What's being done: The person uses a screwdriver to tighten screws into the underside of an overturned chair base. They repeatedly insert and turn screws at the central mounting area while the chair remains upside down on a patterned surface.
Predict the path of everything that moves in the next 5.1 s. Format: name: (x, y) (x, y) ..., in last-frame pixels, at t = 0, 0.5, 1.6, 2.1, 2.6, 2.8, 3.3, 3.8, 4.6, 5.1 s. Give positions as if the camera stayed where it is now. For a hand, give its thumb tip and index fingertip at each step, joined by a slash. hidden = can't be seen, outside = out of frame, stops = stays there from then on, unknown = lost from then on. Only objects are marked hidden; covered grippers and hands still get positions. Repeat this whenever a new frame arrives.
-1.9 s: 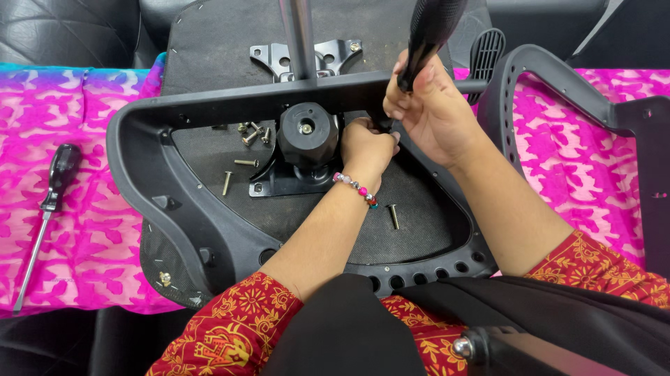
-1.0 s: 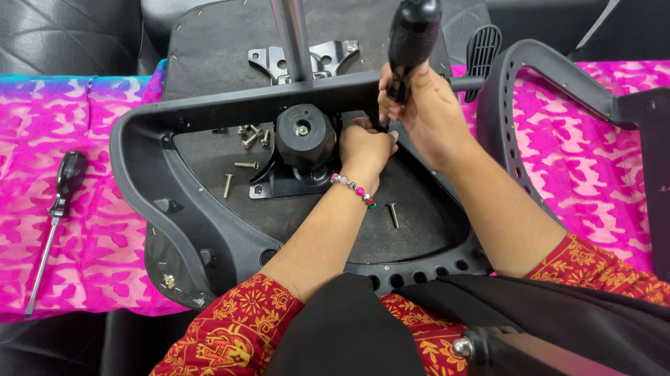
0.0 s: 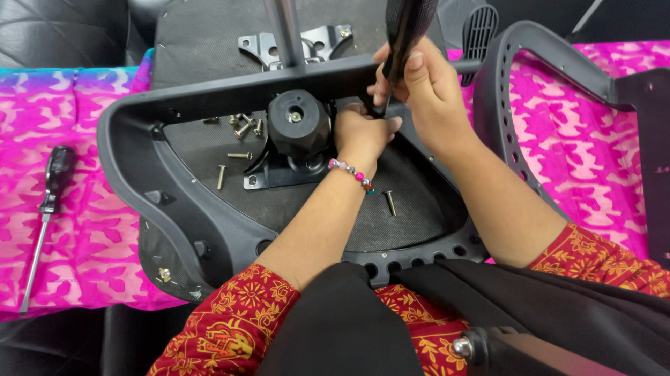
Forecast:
black-handled screwdriver: (401, 46) (416, 54) (414, 54) (441, 55) (395, 53) (387, 49) (373, 56) (391, 42) (401, 40) (378, 48)
left hand: (399, 121)/(382, 118) (400, 120)/(383, 115) (399, 118)/(386, 113) (401, 117)/(384, 115) (396, 117)/(380, 115) (395, 118)/(377, 116) (385, 120)/(382, 113) (394, 122)/(379, 118) stops
right hand: (418, 52)/(382, 58) (407, 66)/(402, 58) (416, 62)/(412, 54) (440, 50)/(437, 51) (391, 71)/(380, 47) (397, 60)/(383, 52) (403, 40)/(363, 82) (401, 50)/(377, 52) (416, 46)/(384, 58) (384, 68)/(366, 69)

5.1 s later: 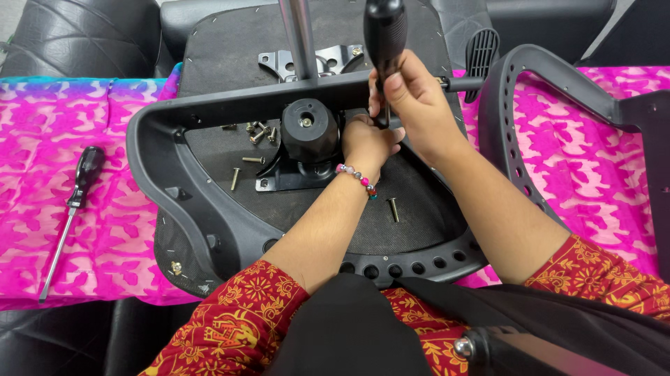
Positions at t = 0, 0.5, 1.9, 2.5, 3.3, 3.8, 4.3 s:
black-handled screwdriver: (385, 57) (405, 53) (387, 54) (406, 59) (412, 54) (411, 49) (428, 46)
right hand: (390, 76)/(374, 77) (403, 70)/(390, 68) (401, 63)/(372, 81) (426, 51)/(384, 85) (427, 56)/(395, 69) (407, 67)/(397, 63) (434, 53)/(416, 43)

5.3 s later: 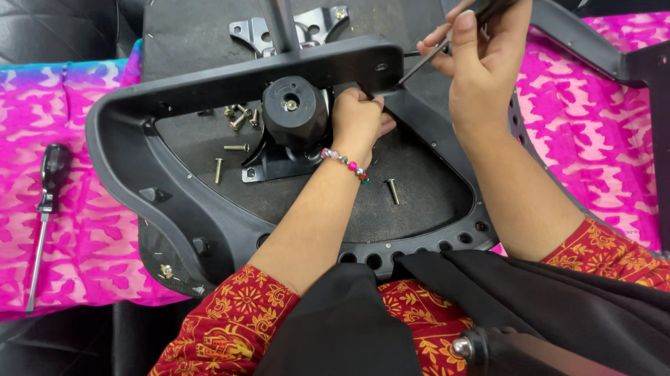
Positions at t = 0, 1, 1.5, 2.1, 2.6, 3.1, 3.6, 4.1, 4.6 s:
black-handled screwdriver: (461, 25) (434, 37) (402, 33) (397, 21) (384, 29) (414, 32) (384, 31) (412, 31) (389, 30)
left hand: (382, 95)/(382, 96) (400, 112)/(383, 100) stops
right hand: (464, 11)/(475, 3) (426, 31)/(442, 14) (412, 32)/(384, 26) (374, 33)/(389, 3) (387, 43)/(360, 35) (383, 38)/(404, 16) (381, 53)/(363, 49) (360, 41)/(381, 51) (387, 45)/(358, 42)

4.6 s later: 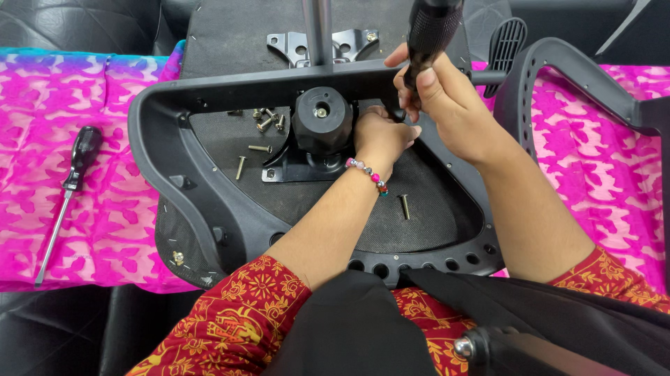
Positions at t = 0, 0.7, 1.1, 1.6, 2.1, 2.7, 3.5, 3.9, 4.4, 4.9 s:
black-handled screwdriver: (424, 54) (424, 46) (442, 57) (437, 57) (434, 59) (447, 61) (440, 64) (444, 59) (451, 65) (439, 62)
right hand: (422, 67)/(392, 62) (424, 64)/(406, 41) (425, 73)/(436, 51) (460, 53)/(443, 41) (423, 78)/(434, 56) (455, 55)/(442, 53) (437, 74)/(438, 61) (440, 69)/(450, 46) (471, 47)/(448, 57) (466, 50)/(429, 70)

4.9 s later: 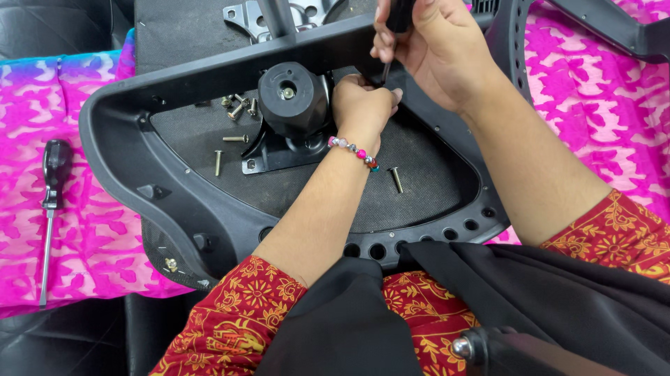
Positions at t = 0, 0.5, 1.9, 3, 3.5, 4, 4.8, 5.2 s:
black-handled screwdriver: (400, 17) (401, 17) (414, 19) (407, 19) (429, 19) (419, 23) (406, 16) (411, 15)
right hand: outside/(392, 28) outside/(393, 17) outside/(389, 20) outside/(399, 37) outside/(422, 38) outside/(411, 16) outside/(398, 24) outside/(400, 27)

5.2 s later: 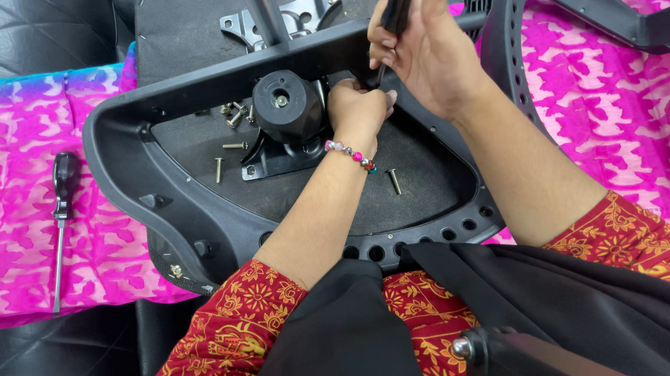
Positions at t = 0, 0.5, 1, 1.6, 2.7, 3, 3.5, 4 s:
black-handled screwdriver: (395, 19) (396, 19) (402, 17) (405, 7) outside outside outside outside
right hand: outside/(385, 31) outside/(396, 36) outside/(398, 14) outside/(395, 11) outside/(387, 8) outside/(387, 27) outside/(378, 16) outside/(366, 22)

